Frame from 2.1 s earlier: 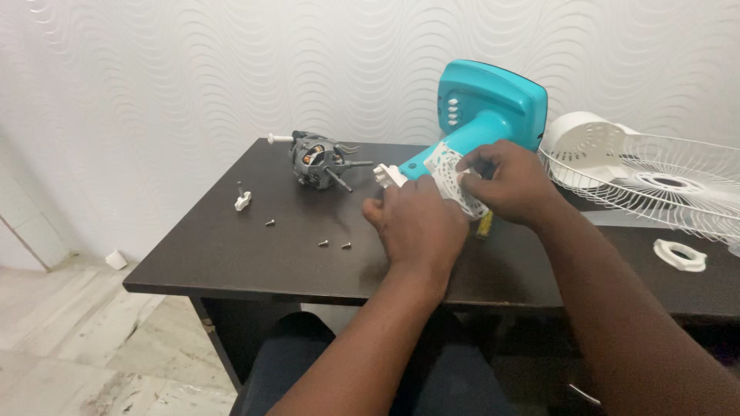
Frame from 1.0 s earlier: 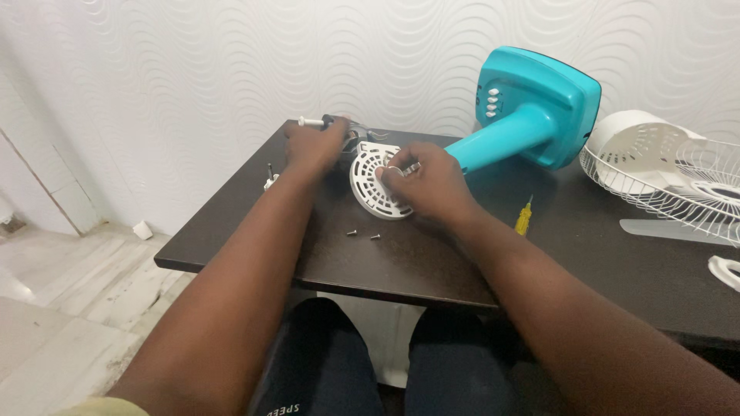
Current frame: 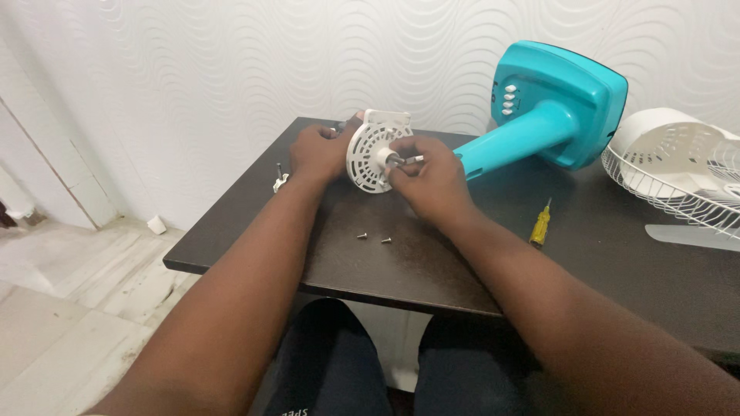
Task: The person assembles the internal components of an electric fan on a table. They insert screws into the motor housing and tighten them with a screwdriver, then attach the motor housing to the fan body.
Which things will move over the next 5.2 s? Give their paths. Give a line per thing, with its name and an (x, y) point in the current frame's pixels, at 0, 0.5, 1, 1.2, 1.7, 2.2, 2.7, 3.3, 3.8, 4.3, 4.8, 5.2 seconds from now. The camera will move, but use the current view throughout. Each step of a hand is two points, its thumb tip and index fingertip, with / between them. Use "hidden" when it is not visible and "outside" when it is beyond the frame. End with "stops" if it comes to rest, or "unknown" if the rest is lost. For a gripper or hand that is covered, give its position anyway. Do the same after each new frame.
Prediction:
white round slotted motor cover: (378, 151) (372, 150) (371, 148) (370, 147) (362, 138) (359, 135) (361, 130) (361, 131) (362, 131) (364, 132) (363, 135) (368, 131)
gray metal fan motor: (345, 136) (351, 144) (350, 145) (350, 145) (350, 143) (350, 143) (353, 141) (354, 141) (356, 141) stops
left hand: (363, 118)/(332, 139) (357, 119)/(343, 151) (357, 119)/(352, 152) (358, 115)/(357, 149) (339, 120)/(346, 138) (337, 124)/(342, 139) (339, 124)/(343, 141) (338, 123)/(341, 145) (306, 91)/(347, 130) (347, 108)/(354, 138) (345, 107)/(348, 137) (354, 116)/(358, 140)
right hand: (385, 170)/(393, 147) (376, 164)/(394, 168) (373, 161)/(402, 142) (377, 163)/(407, 150) (385, 172)/(410, 149) (377, 163)/(402, 142) (374, 154)/(371, 153) (377, 152)/(377, 150) (377, 153)/(379, 144) (380, 155)/(384, 143) (382, 145)/(389, 139) (386, 144)/(381, 142)

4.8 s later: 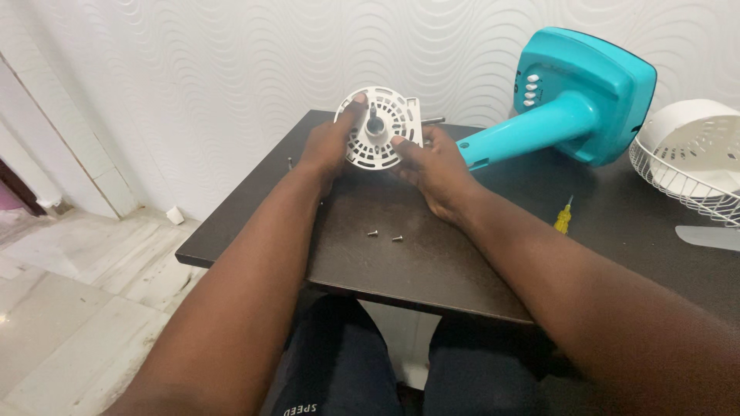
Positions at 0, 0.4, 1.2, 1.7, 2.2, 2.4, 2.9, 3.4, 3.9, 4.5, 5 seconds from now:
small silver screw: (320, 202) (320, 202) (320, 202) (320, 202) (320, 202) (320, 202) (320, 202) (320, 202) (320, 202) (320, 202) (333, 170)
left hand: (360, 98)/(363, 130) (370, 108)/(373, 133) (360, 105)/(365, 134) (363, 106)/(365, 130) (363, 107)/(374, 131) (361, 106)/(376, 131) (362, 106)/(379, 132) (364, 108)/(373, 133) (342, 109)/(356, 148) (317, 188)/(316, 183) (326, 202)/(318, 201)
right hand: (397, 139)/(405, 132) (402, 137)/(396, 135) (397, 132)/(397, 134) (403, 132)/(393, 133) (391, 127)/(389, 136) (389, 128)/(385, 140) (394, 123)/(383, 138) (396, 122)/(383, 134) (396, 123)/(383, 135) (395, 126)/(386, 139) (394, 130)/(383, 138)

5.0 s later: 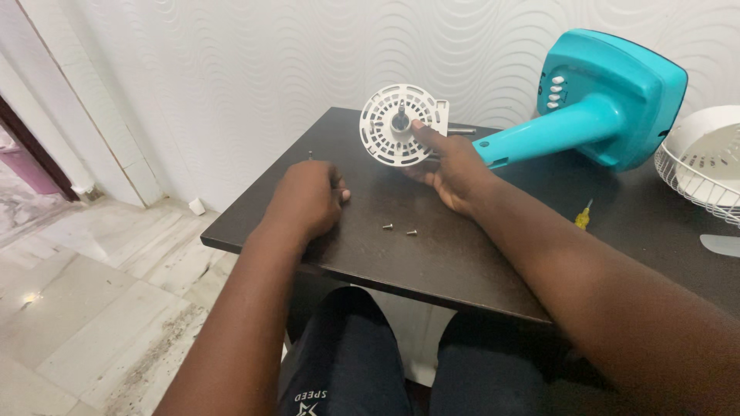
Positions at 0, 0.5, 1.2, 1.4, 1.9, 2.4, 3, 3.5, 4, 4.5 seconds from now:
small silver screw: (351, 166) (370, 125) (369, 120) (371, 119) (376, 118) (381, 117) (379, 120) hidden hidden hidden
left hand: (345, 193)/(337, 192) (372, 130)/(363, 121) (377, 123)/(374, 117) (375, 127)/(375, 121) (379, 121)/(373, 118) (383, 117)/(373, 117) (379, 125)/(373, 115) stops

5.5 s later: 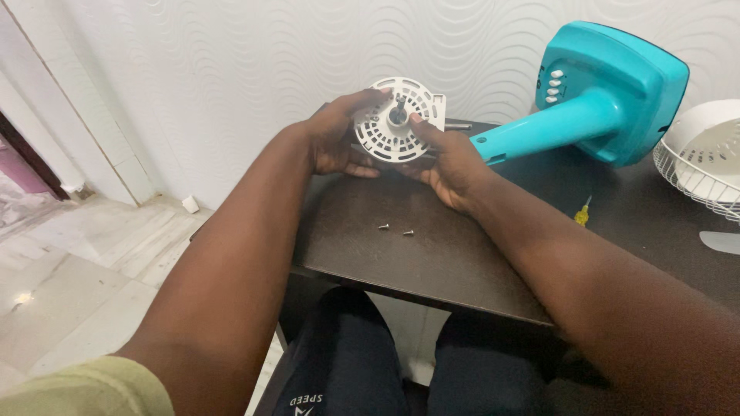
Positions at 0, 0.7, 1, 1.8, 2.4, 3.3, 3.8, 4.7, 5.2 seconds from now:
gray metal fan motor: (393, 131) (396, 133) (395, 132) (376, 121) (374, 122) (366, 124) stops
yellow screwdriver: (583, 214) (583, 214) (583, 214) (508, 209) (452, 206) (412, 145) (413, 144) (422, 133) (420, 137)
left hand: (384, 88)/(392, 124) (389, 97)/(404, 111) (387, 98)/(386, 108) (378, 97)/(360, 105) (377, 98)/(353, 105) (374, 92)/(376, 108) (354, 91)/(367, 106) (353, 92)/(369, 107) (361, 82)/(371, 108)
right hand: (414, 118)/(402, 129) (418, 116)/(403, 135) (416, 123)/(407, 139) (489, 155)/(531, 146) (433, 186)/(430, 181) (393, 144)/(393, 133) (392, 143)/(392, 129) (404, 130)/(399, 124) (399, 135)/(398, 129)

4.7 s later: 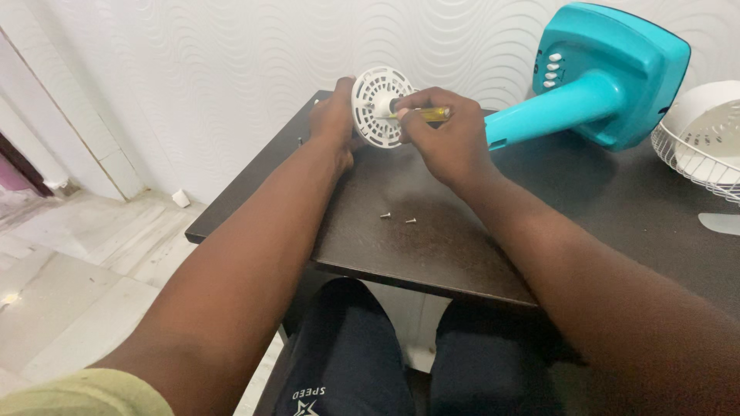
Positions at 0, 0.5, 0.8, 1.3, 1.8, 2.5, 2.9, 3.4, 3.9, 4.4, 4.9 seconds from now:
right hand: (402, 114)/(396, 108) (397, 119)/(396, 113) (402, 115)/(401, 112) (403, 108)/(413, 101) (404, 116)/(405, 106) (395, 104)/(417, 102) (400, 103)/(417, 107) (396, 108)/(413, 100) (402, 102)/(419, 117) (400, 107)/(423, 121) (397, 102)/(418, 102)

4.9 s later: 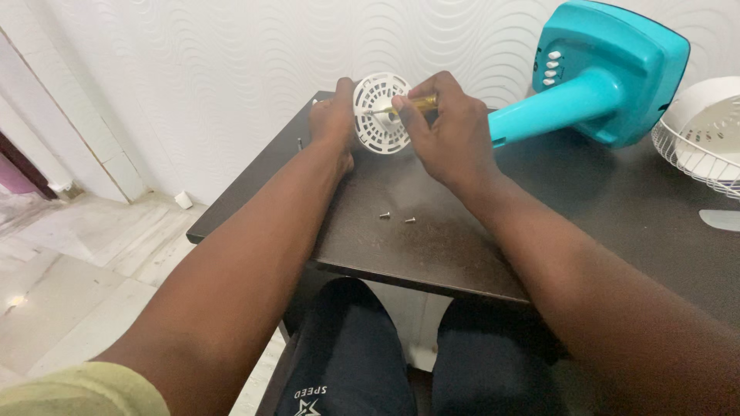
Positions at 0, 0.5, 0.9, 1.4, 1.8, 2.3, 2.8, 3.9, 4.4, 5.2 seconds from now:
white round slotted motor cover: (383, 112) (383, 110) (381, 109) (382, 109) (382, 107) (385, 109) (381, 104) (392, 100) (390, 97) (382, 98)
yellow screwdriver: (410, 105) (410, 103) (408, 108) (423, 117) (416, 122) (416, 119) (417, 117) (407, 144) (409, 140) (417, 108)
left hand: (347, 85)/(366, 106) (346, 81)/(366, 102) (345, 79)/(364, 100) (343, 81)/(360, 98) (346, 81)/(348, 91) (359, 62)/(368, 96) (367, 78)/(365, 100) (375, 79)/(384, 92) (373, 80)/(379, 93) (370, 81)/(370, 95)
right hand: (394, 101)/(415, 102) (400, 94)/(428, 101) (400, 106)/(423, 101) (413, 108)/(425, 113) (401, 121)/(402, 115) (403, 124)/(402, 115) (406, 121)/(405, 114) (412, 125)/(408, 131) (416, 121)/(414, 125) (409, 114)/(408, 100)

